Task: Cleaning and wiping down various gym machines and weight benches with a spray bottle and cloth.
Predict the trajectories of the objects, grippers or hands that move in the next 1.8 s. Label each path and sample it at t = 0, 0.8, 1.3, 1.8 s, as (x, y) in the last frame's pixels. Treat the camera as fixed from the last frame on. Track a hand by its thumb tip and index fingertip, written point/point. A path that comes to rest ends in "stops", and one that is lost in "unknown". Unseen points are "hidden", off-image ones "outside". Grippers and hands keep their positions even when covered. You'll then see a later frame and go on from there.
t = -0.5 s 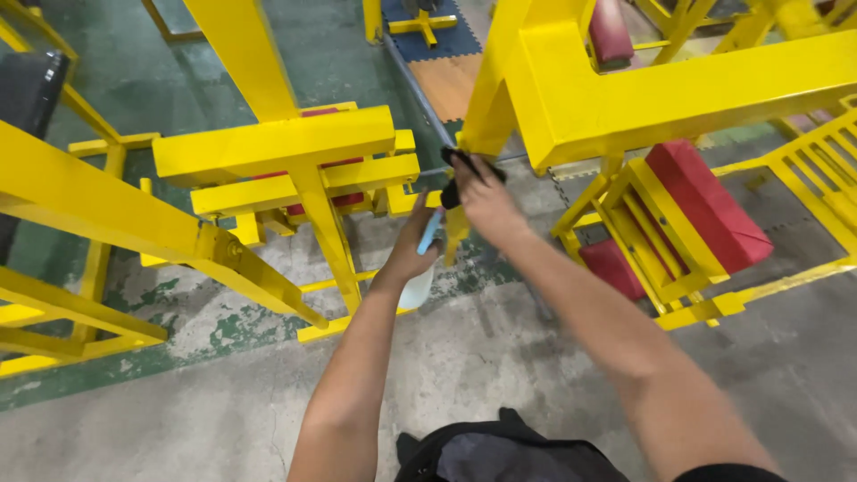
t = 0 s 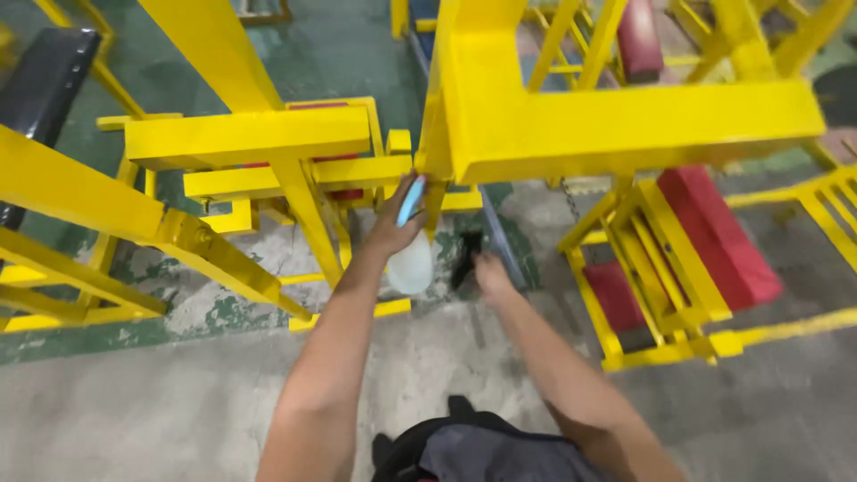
translucent spray bottle with blue trigger: (410, 252) (433, 261) (486, 242) (477, 252)
black cleaning cloth: (466, 257) (449, 227) (518, 214) (486, 238)
left hand: (425, 211)/(419, 169) (456, 223)/(452, 198) (509, 206)/(507, 185) (495, 212)/(489, 189)
right hand: (480, 231)/(477, 214) (465, 214)/(444, 208) (538, 182)/(521, 186) (499, 207)/(485, 212)

